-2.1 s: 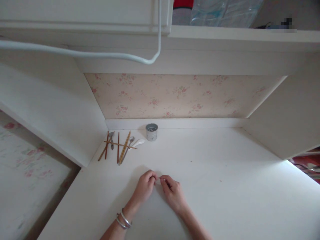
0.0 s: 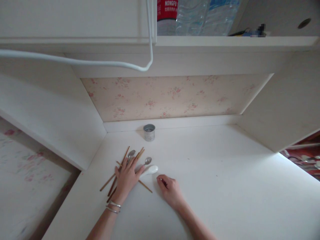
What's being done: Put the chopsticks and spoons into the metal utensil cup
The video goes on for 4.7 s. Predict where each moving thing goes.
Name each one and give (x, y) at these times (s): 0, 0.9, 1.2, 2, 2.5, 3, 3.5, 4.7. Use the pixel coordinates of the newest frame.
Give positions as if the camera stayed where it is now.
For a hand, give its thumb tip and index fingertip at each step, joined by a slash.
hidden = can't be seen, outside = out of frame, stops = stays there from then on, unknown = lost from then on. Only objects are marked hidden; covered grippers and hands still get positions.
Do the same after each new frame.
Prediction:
metal utensil cup: (149, 132) (149, 132) (149, 132) (149, 132) (149, 132) (150, 134) (169, 152) (174, 165)
tan wooden chopstick: (136, 178) (133, 175) (132, 174) (128, 173) (128, 173) (128, 173) (128, 173) hidden
short metal spoon: (128, 161) (127, 161) (124, 159) (121, 160) stops
left hand: (144, 167)/(141, 157) (140, 164)/(137, 157) (140, 163)/(135, 156) (159, 179)/(156, 189) (164, 183)/(160, 196) (160, 187)/(156, 201) (165, 190)/(162, 205) unknown
right hand: (159, 179)/(156, 181) (159, 179)/(156, 182) (159, 179)/(156, 182) (162, 178)/(159, 179) (160, 165)/(157, 165) (151, 138)/(152, 135) (176, 156)/(174, 155) (197, 182)/(198, 171)

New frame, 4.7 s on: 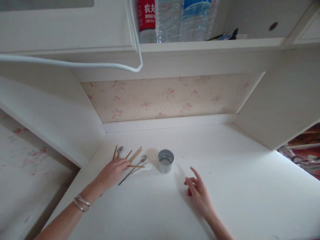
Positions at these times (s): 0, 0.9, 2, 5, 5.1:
reddish-brown wooden chopstick: (121, 166) (121, 166) (121, 166) (177, 146) (176, 146)
right hand: (187, 177)/(190, 167) (189, 178)/(186, 173) (175, 175)/(173, 175) (176, 143)/(176, 143) (175, 143)/(174, 143)

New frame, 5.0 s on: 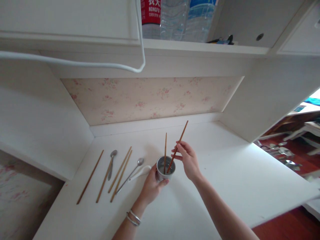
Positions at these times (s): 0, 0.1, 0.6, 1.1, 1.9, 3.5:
reddish-brown wooden chopstick: (177, 147) (176, 147) (168, 151) (166, 153) stops
reddish-brown wooden chopstick: (91, 175) (91, 175) (91, 175) (91, 175) (91, 175) (162, 137)
left hand: (170, 181)/(164, 163) (169, 181)/(164, 163) (169, 181)/(165, 164) (169, 181)/(164, 163) (169, 181)/(167, 164) (158, 139)/(158, 141)
right hand: (178, 144)/(176, 144) (176, 145)/(175, 144) (167, 152)/(165, 151) (166, 154)/(163, 156) (169, 175)/(169, 157) (164, 183)/(166, 163)

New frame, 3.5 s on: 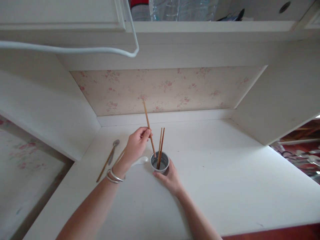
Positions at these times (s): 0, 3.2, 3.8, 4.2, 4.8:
metal utensil cup: (160, 163) (158, 164) (156, 164) (154, 168) (157, 165)
tan wooden chopstick: (106, 163) (103, 163) (86, 176) (154, 137) (163, 149)
left hand: (149, 130)/(150, 133) (163, 176)/(158, 155) (161, 177)/(157, 157) (158, 166)/(157, 157) (163, 176)/(159, 155)
right hand: (155, 173)/(160, 156) (91, 169)/(96, 167) (84, 187)/(81, 181) (139, 152)/(141, 147) (161, 154)/(158, 154)

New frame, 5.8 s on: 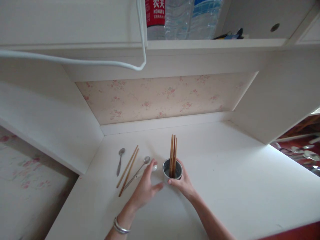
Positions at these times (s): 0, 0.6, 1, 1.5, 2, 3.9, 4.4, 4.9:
metal utensil cup: (172, 171) (171, 168) (170, 168) (171, 168) (172, 169) hidden (167, 171) (163, 170)
light bamboo chopstick: (127, 166) (130, 164) (131, 151) (161, 136) (167, 152) hidden hidden hidden
light bamboo chopstick: (129, 171) (129, 171) (129, 171) (129, 171) (129, 171) (129, 171) (126, 173) (160, 146)
left hand: (163, 182)/(155, 159) (133, 159)/(132, 161) (131, 145)/(132, 145) (160, 135)/(161, 134) (167, 153)/(168, 153) unknown
right hand: (169, 181)/(173, 159) (165, 179)/(171, 158) (165, 178)/(170, 157) (165, 177)/(169, 158) (165, 179)/(170, 157) (130, 169)/(131, 165) (126, 164)/(124, 161) (160, 150)/(169, 133)

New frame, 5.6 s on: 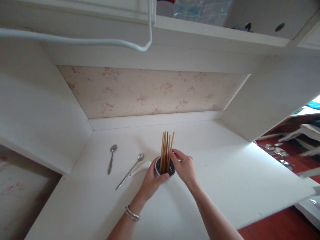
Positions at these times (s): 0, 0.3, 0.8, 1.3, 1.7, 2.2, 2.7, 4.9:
long-handled metal spoon: (130, 171) (130, 171) (130, 171) (130, 171) (130, 171) (130, 169) (144, 147) (158, 163)
left hand: (169, 174)/(164, 157) (169, 174)/(164, 157) (169, 174)/(164, 157) (168, 174)/(164, 156) (151, 164)/(153, 161) (137, 161)/(136, 164) (148, 136)/(144, 134) (170, 183)/(161, 163)
right hand: (171, 152)/(168, 152) (170, 152)/(166, 154) (169, 152)/(165, 155) (169, 168)/(166, 154) (164, 182)/(166, 159) (164, 183)/(166, 160) (163, 183)/(167, 159) (103, 165)/(105, 162)

